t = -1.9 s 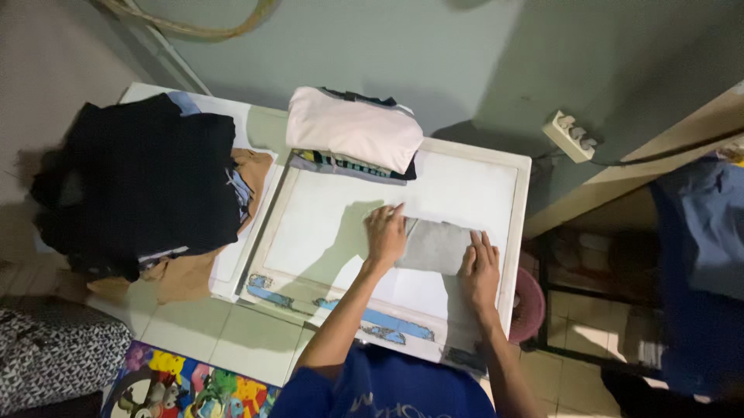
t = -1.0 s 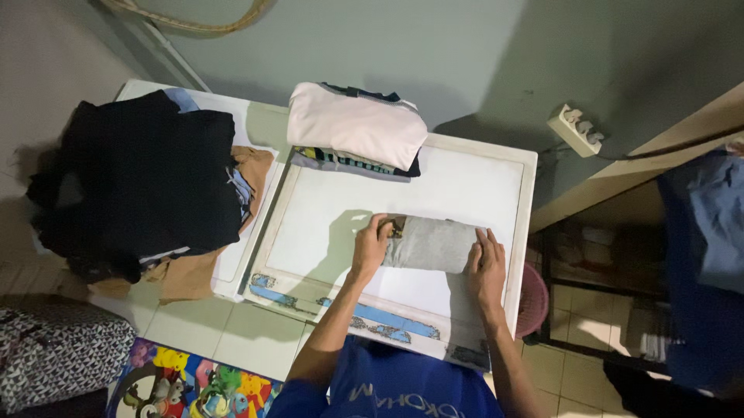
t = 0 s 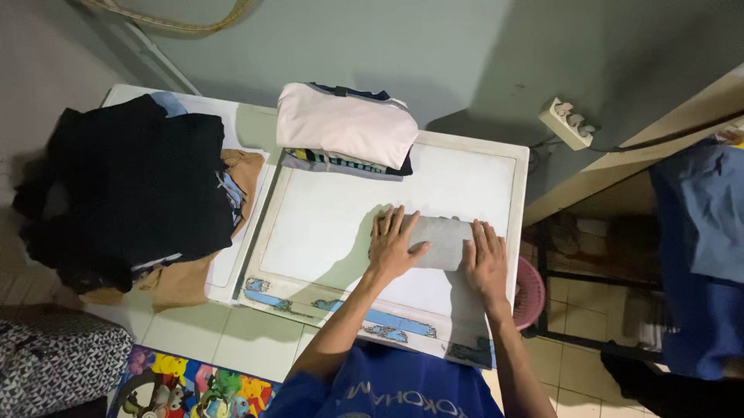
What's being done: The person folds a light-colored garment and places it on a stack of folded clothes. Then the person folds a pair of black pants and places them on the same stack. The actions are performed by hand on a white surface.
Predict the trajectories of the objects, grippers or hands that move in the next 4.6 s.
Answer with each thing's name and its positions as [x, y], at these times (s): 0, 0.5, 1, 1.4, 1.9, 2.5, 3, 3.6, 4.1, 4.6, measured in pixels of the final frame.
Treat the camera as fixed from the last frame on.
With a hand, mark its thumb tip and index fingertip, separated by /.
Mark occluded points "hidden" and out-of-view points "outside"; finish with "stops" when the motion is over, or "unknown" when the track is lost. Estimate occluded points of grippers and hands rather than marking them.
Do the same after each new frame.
light gray folded garment: [432, 243] [427, 247] [438, 251] [441, 247] [444, 242] [439, 235] [446, 242] stops
left hand: [429, 245]/[416, 212] [431, 251]/[399, 227] [433, 228]/[427, 217] [417, 214]/[409, 213] [410, 215]/[404, 214] [400, 213]/[393, 206] [403, 225]/[393, 219] [401, 220]/[397, 226] [399, 228]/[395, 234] [396, 224]/[392, 233]
right hand: [468, 242]/[476, 222] [466, 238]/[486, 220] [448, 249]/[455, 223] [449, 244]/[444, 221] [447, 231]/[452, 220] [439, 223]/[448, 208] [481, 247]/[487, 230] [484, 238]/[488, 222] stops

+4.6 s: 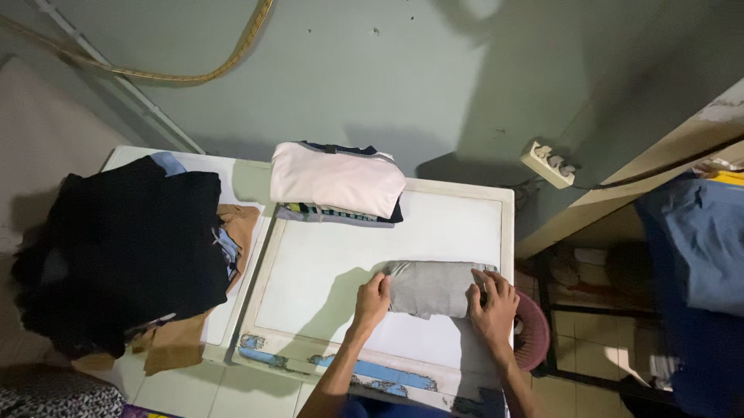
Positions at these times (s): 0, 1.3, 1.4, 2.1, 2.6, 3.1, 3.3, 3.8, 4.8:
light gray folded garment: [437, 288] [438, 288] [436, 290] [425, 293] [417, 312] [411, 311] [410, 305] [407, 297] [400, 295]
left hand: [388, 275]/[385, 284] [391, 284]/[385, 278] [388, 286]/[383, 281] [374, 298]/[372, 294] [376, 317]/[360, 295] [384, 334]/[363, 293] [377, 323]/[367, 288] [377, 320]/[366, 281] [360, 308]/[354, 277]
right hand: [473, 287]/[476, 270] [477, 295]/[482, 282] [477, 296]/[482, 284] [472, 295]/[478, 292] [458, 315]/[469, 309] [436, 342]/[460, 306] [436, 330]/[458, 303] [431, 330]/[457, 303] [419, 332]/[450, 301]

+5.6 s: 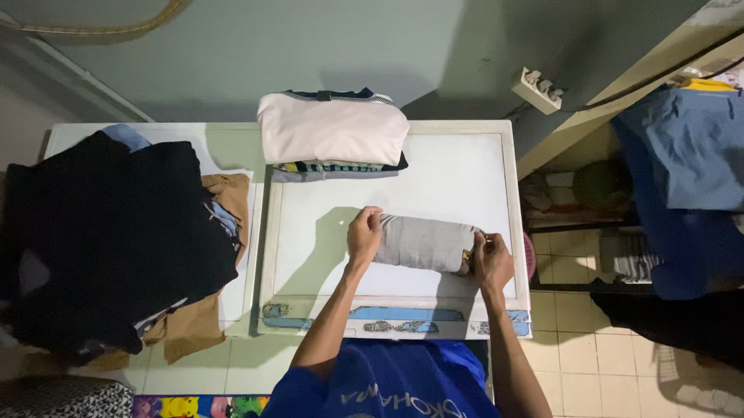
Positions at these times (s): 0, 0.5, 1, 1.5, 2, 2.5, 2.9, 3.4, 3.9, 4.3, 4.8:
left hand: [377, 213]/[379, 211] [386, 217]/[378, 218] [376, 208]/[373, 212] [379, 215]/[374, 217] [374, 222]/[372, 218] [389, 232]/[389, 219] [421, 244]/[418, 224] [402, 259]/[394, 230] [427, 244]/[430, 232] [423, 243]/[425, 225] [401, 243]/[386, 214]
right hand: [479, 233]/[483, 244] [480, 234]/[492, 233] [439, 231]/[441, 223] [439, 228]/[441, 225] [439, 229]/[439, 226] [439, 232]/[441, 227] [440, 249]/[447, 224] [463, 266]/[481, 241] [450, 250]/[461, 229] [450, 247]/[461, 226] [458, 250]/[475, 227]

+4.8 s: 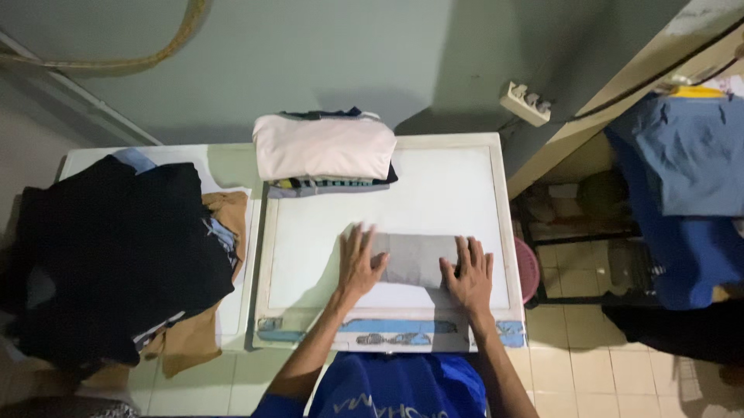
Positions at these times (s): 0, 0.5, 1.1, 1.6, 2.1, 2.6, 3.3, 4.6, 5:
light gray folded garment: [416, 260] [413, 257] [411, 261] [413, 270] [420, 273] [432, 274] [430, 273] [328, 145] [335, 147]
left hand: [387, 255]/[372, 226] [386, 256]/[359, 233] [385, 256]/[356, 235] [386, 261]/[360, 236] [393, 267]/[365, 239] [402, 270]/[370, 246] [399, 280]/[369, 248] [272, 136]/[258, 109] [284, 149]/[272, 126]
right hand: [443, 261]/[461, 239] [441, 259]/[467, 246] [438, 261]/[465, 261] [443, 273]/[458, 284] [452, 273]/[463, 274] [460, 275]/[471, 274] [465, 271]/[473, 274] [386, 134]/[389, 150] [375, 139]/[389, 152]

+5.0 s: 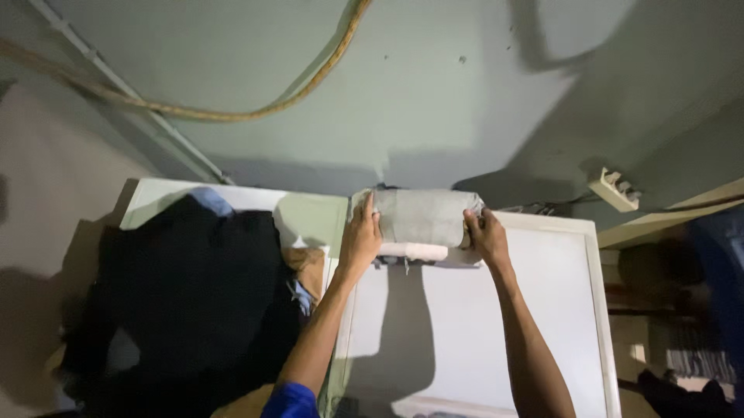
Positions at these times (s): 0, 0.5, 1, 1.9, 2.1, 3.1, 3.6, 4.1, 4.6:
left hand: [376, 216]/[368, 191] [378, 219]/[371, 197] [378, 218]/[372, 195] [378, 217]/[368, 191] [378, 217]/[369, 191] [430, 223]/[427, 199] [427, 213]/[424, 190] [384, 285]/[390, 280] [402, 347]/[406, 336]
right hand: [466, 213]/[475, 224] [469, 217]/[472, 225] [469, 217]/[472, 232] [470, 214]/[471, 220] [469, 214]/[471, 225] [441, 213]/[449, 194] [445, 206]/[447, 192] [459, 274]/[456, 270] [468, 344]/[463, 333]

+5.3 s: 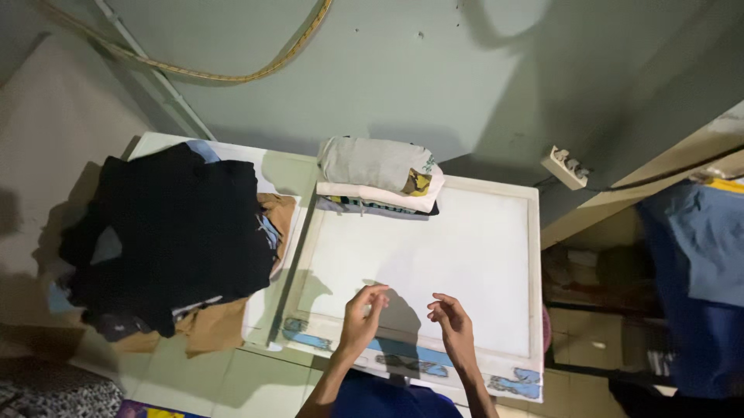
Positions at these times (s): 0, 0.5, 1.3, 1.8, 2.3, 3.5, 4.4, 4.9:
black pants: [184, 230] [184, 230] [184, 230] [188, 223] [202, 231] [272, 255] [337, 272] [370, 287]
left hand: [384, 295]/[388, 288] [366, 318]/[368, 307] [210, 289]/[205, 277] [175, 260]/[168, 260] [204, 262]/[202, 257] [335, 307]/[328, 298] [384, 310]/[372, 280] [424, 316]/[416, 284]
right hand: [437, 308]/[433, 298] [427, 310]/[422, 299] [301, 276]/[298, 276] [205, 272]/[204, 250] [254, 257]/[254, 250] [366, 271]/[362, 268] [396, 324]/[415, 284] [447, 309]/[454, 281]

